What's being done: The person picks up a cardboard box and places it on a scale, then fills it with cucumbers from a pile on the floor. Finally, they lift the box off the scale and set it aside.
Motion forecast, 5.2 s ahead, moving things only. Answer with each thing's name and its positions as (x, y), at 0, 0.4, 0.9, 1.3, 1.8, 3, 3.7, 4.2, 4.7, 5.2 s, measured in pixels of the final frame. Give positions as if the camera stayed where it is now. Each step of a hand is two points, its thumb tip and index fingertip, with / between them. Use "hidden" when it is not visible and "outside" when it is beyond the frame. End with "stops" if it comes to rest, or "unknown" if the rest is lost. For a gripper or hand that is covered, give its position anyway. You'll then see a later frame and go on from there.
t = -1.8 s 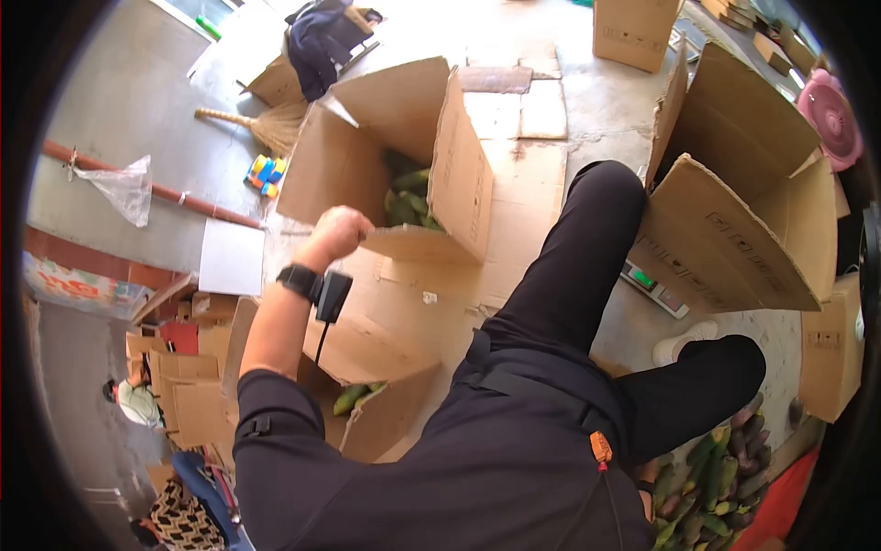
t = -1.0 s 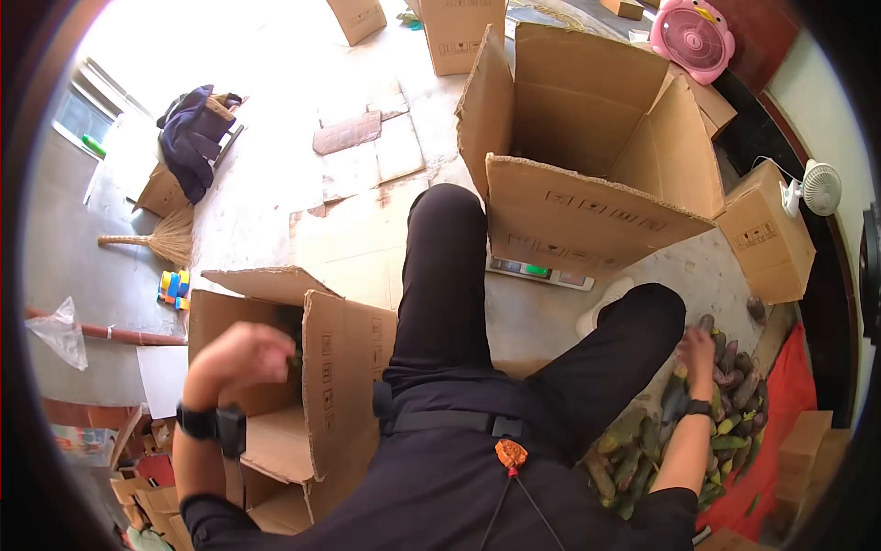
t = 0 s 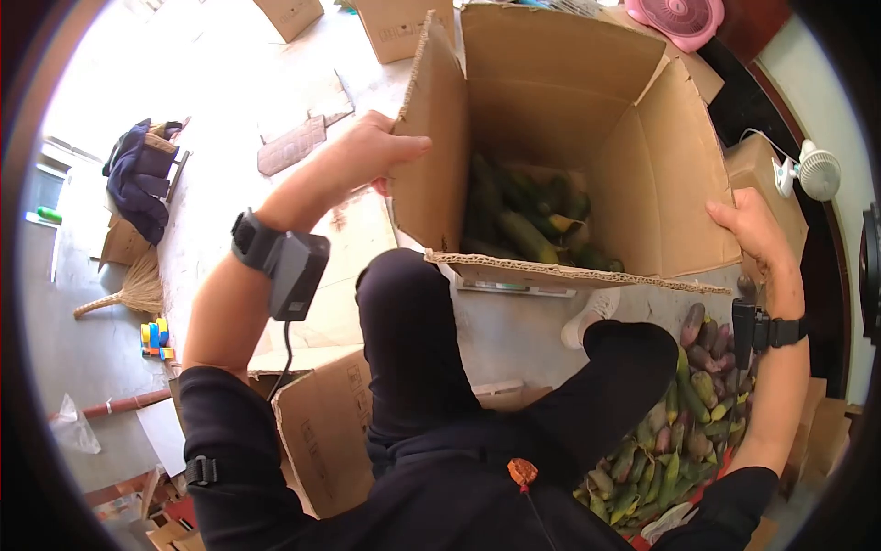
large open cardboard box of cucumbers: (557, 172) (493, 132) (279, 208) (250, 280) (299, 289) stops
open cardboard box with printed symbols: (402, 25) (402, 25) (402, 25) (402, 25) (402, 25) (402, 25) outside (502, 33) (576, 82) (665, 202)
left hand: (428, 144)/(413, 159) (313, 96)/(317, 107) (155, 258)/(161, 270) (174, 337)/(169, 337) (173, 243)/(169, 236) outside outside outside (531, 23)/(525, 15) (624, 165)/(613, 155)
right hand: (711, 203)/(706, 207) (646, 61)/(644, 71) (316, 174)/(350, 169) (280, 313)/(297, 316) (454, 193)/(461, 218) (539, 174)/(538, 181) (537, 192)/(535, 198) (568, 209)/(568, 207) (613, 283)/(613, 273) (608, 284)/(610, 276)

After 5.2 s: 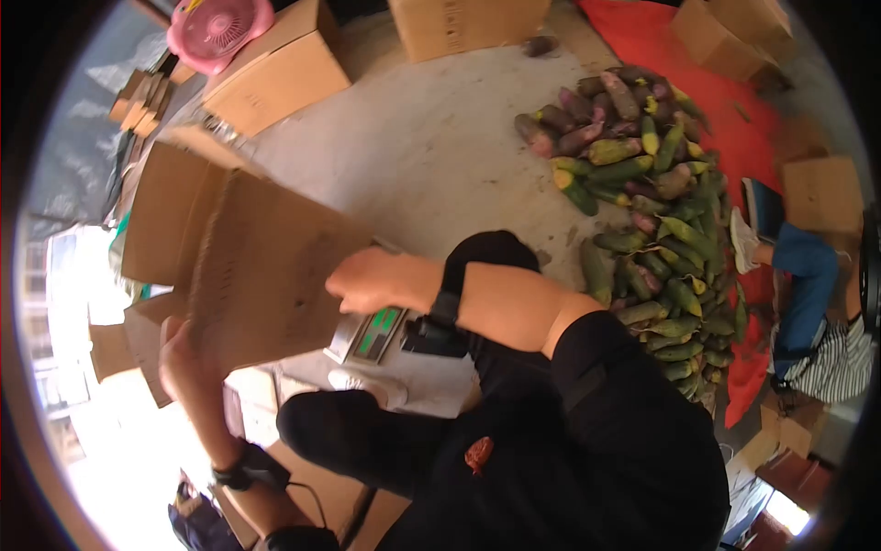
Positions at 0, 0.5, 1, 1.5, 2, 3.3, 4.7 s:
open cardboard box with printed symbols: (248, 269) (258, 307) (271, 308) (263, 304) (259, 300) (257, 296) (238, 321)
left hand: (203, 323)/(200, 322) (286, 399)/(278, 397) (292, 415)/(285, 412) (279, 435)/(268, 419) (279, 434)/(270, 426) (286, 436)/(279, 430) (292, 442)/(284, 433)
right hand: (349, 307)/(349, 295) (364, 297)/(356, 272) (397, 336)/(387, 305) (582, 295)/(579, 290) (627, 339)/(625, 338) (696, 289)/(693, 296) (349, 363)/(356, 351)

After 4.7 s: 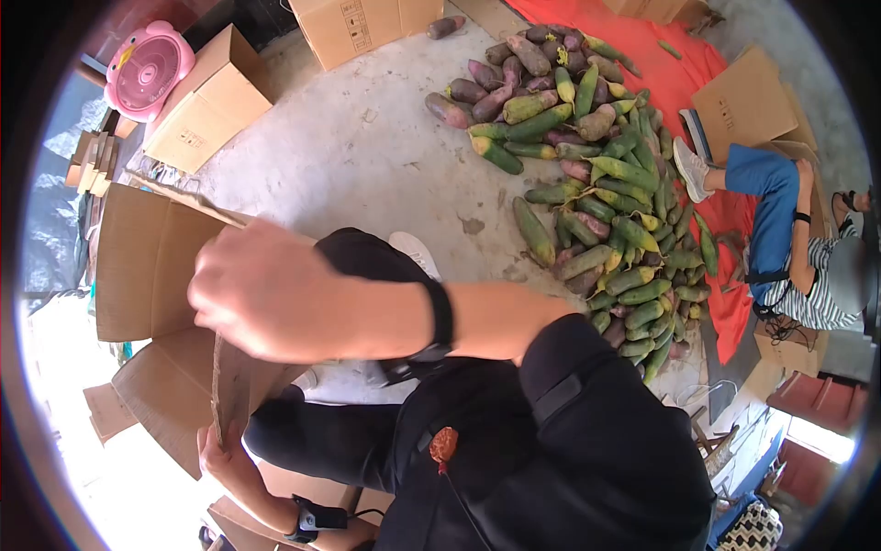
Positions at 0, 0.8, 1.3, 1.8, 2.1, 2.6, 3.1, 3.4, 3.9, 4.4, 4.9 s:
open cardboard box with printed symbols: (193, 337) (218, 303) (223, 308) (217, 305) (214, 340) (214, 298) (222, 291) (218, 287) (217, 288) (218, 297) (220, 296)
dull green cucumber: (585, 262) (585, 262) (592, 258) (457, 146) (168, 185) hidden hidden hidden hidden hidden hidden
left hand: (234, 429)/(225, 421) (229, 427)/(223, 423) (228, 424)/(222, 424) (229, 425)/(224, 425) (227, 427)/(219, 421) (224, 427)/(213, 417) (221, 426)/(207, 415) (220, 427)/(203, 416) (219, 430)/(208, 420) stops
right hand: (221, 314)/(225, 304) (569, 275)/(569, 281) (556, 270)/(562, 270) (457, 183)/(453, 182) (187, 281)/(202, 251) (432, 201)/(432, 190) (575, 279)/(583, 281) (580, 274)/(595, 286) (574, 268)/(600, 283) stops

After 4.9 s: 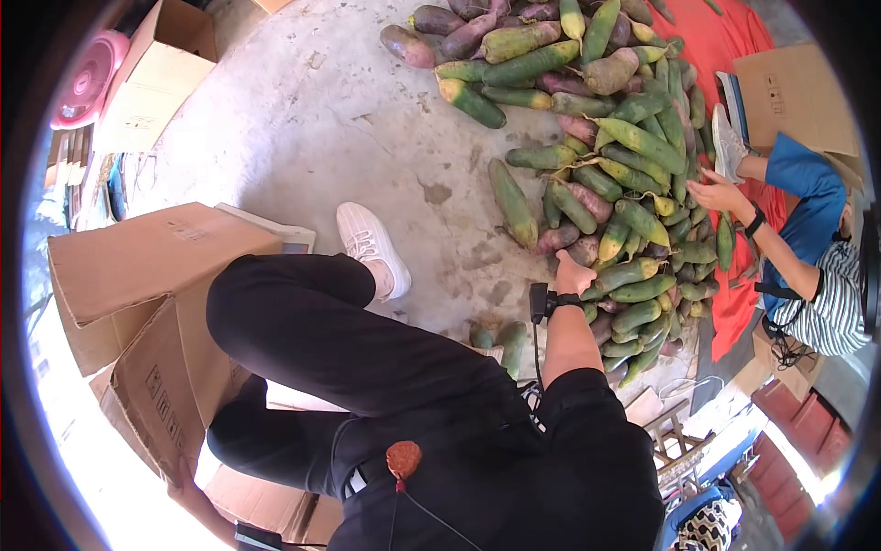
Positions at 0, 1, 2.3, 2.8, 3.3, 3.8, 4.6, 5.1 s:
brownish purple cucumber: (584, 252) (506, 65) hidden outside stops
small purple cucumber: (557, 240) (557, 240) (557, 240) (549, 246) (541, 270) hidden hidden hidden
right hand: (560, 254)/(587, 274) (508, 61)/(506, 63) (547, 233)/(581, 243) (550, 234)/(578, 244) (538, 264)/(550, 254) (554, 154)/(565, 141) (594, 225)/(571, 221) (569, 207)/(587, 189)

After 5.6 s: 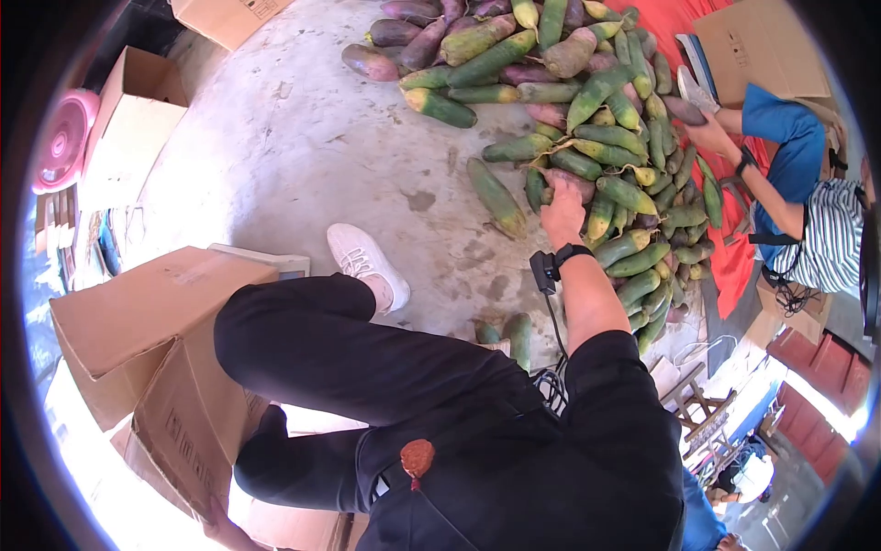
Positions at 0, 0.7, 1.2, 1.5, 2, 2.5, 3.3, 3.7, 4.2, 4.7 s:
open cardboard box with printed symbols: (162, 361) (150, 409) (160, 407) (156, 393) (164, 371) (159, 365) (154, 395) (169, 428) (159, 394) (159, 384)
green cucumber: (551, 193) (288, 155) hidden hidden hidden hidden hidden hidden hidden hidden
green cucumber with yellow end: (600, 216) (600, 216) (600, 216) (600, 216) (600, 216) (600, 216) (417, 179) hidden hidden hidden
right hand: (547, 209)/(555, 187) (343, 149)/(370, 77) (112, 435)/(93, 407) (418, 193)/(425, 179) (541, 223)/(550, 217) (523, 192)/(535, 195) (450, 220)/(445, 205) (117, 473)/(89, 433) (282, 243)/(280, 220) (509, 219)/(508, 215)

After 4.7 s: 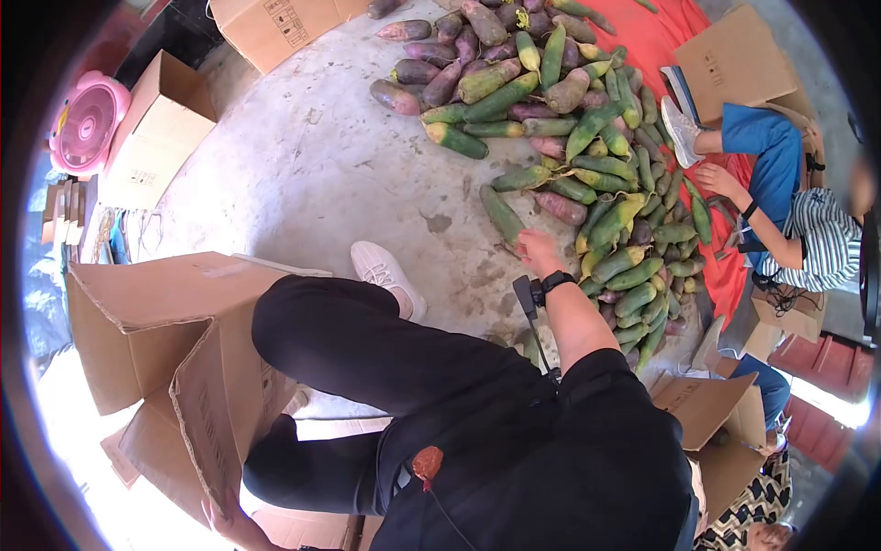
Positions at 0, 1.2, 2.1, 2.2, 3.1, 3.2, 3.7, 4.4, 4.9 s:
open cardboard box with printed symbols: (179, 365) (179, 355) (170, 446) (164, 402) (179, 373) (181, 372) (176, 365) (168, 388) (171, 382)
green cucumber with yellow tip: (571, 190) (581, 178) hidden (100, 458) hidden hidden hidden hidden hidden
long yellow-green cucumber: hidden hidden hidden hidden (553, 235) (553, 235) (553, 235) (500, 230) (203, 213)
right hand: (519, 236)/(517, 233) (562, 178)/(559, 179) (94, 473)/(98, 461) (114, 479)/(110, 456) (360, 243)/(355, 231) (417, 235)/(415, 226) (560, 248)/(580, 242) (552, 222)/(566, 217) (253, 221)/(257, 149)

